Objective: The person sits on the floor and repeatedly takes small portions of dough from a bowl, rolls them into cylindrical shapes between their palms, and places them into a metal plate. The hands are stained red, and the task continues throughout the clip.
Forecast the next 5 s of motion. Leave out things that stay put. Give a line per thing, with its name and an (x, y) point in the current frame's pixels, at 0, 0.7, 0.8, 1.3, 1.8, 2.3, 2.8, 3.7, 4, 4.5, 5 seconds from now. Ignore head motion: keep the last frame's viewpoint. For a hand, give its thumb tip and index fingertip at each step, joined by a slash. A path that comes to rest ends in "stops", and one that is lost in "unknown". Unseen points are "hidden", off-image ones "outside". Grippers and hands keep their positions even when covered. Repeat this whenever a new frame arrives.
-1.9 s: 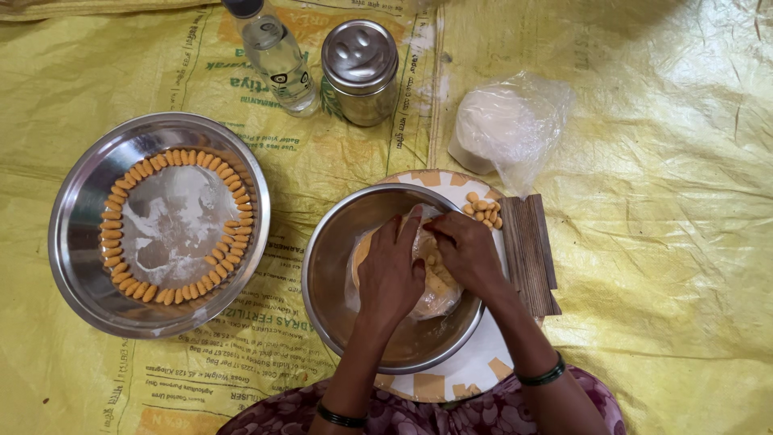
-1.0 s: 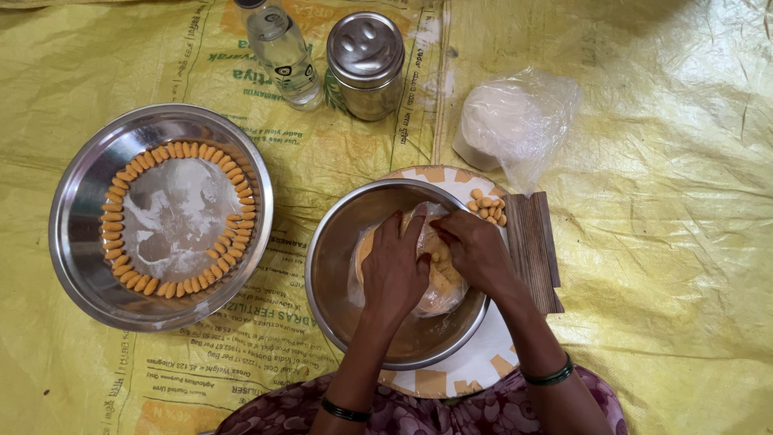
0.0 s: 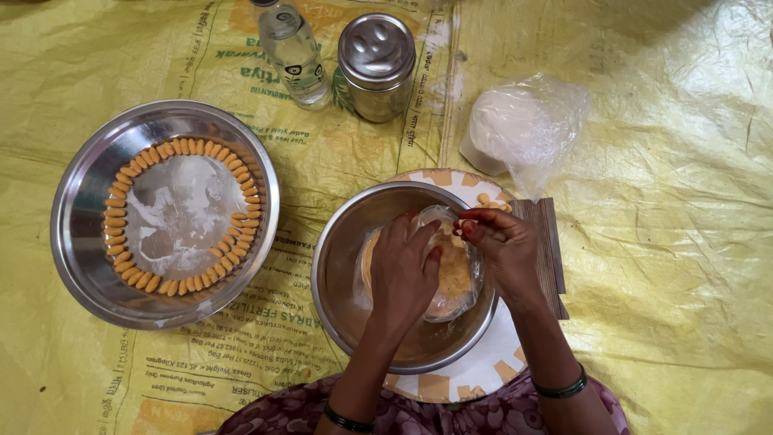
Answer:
small piece of yellow dough: (458, 230) (441, 242) (436, 242) (437, 239) (440, 237) (437, 240) (433, 247) (433, 245) (434, 244) (435, 245) hidden
left hand: (437, 252)/(435, 222) (435, 243)/(435, 231) (429, 242)/(431, 232) (432, 245)/(435, 223) (435, 245)/(433, 226) (433, 245)/(418, 226) (430, 242)/(415, 222) (426, 248)/(413, 216) (429, 246)/(406, 214) (434, 247)/(417, 218) (361, 227)/(400, 188)
right hand: (466, 225)/(464, 210) (448, 245)/(443, 231) (444, 249)/(441, 231) (448, 242)/(444, 230) (445, 240)/(443, 228) (445, 248)/(444, 231) (440, 250)/(435, 232) (438, 252)/(437, 233) (440, 249)/(439, 236) (445, 245)/(442, 233) (407, 283)/(403, 256)

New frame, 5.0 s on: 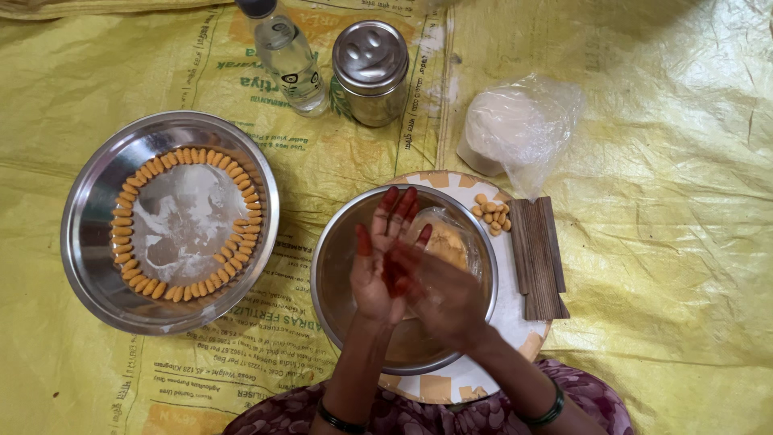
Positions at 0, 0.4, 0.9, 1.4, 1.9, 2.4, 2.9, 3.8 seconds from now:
left hand: (357, 229)/(395, 191) (328, 230)/(383, 185) (320, 233)/(376, 186) (338, 227)/(386, 187) (333, 228)/(383, 187) (326, 227)/(380, 185) (338, 230)/(392, 189) (325, 230)/(380, 186)
right hand: (403, 284)/(400, 258) (395, 302)/(384, 266) (397, 288)/(389, 252) (396, 297)/(384, 261) (405, 287)/(400, 244) (396, 303)/(378, 272) (408, 296)/(403, 253) (409, 290)/(399, 251)

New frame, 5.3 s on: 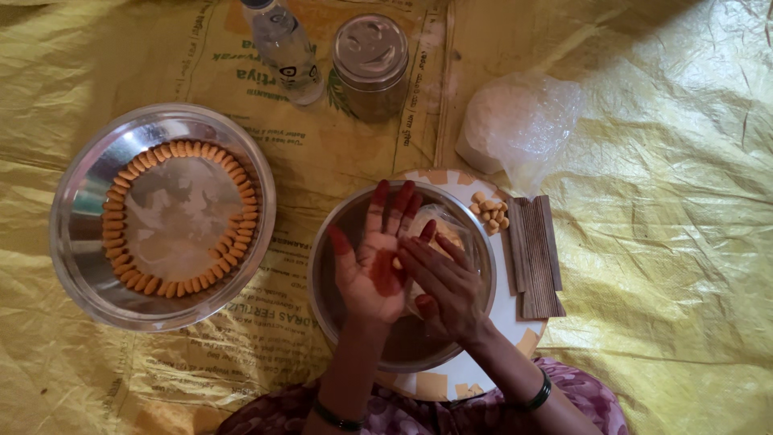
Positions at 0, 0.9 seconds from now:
left hand: (326, 230)/(386, 183) (354, 226)/(385, 187)
right hand: (422, 294)/(403, 255) (416, 274)/(419, 256)

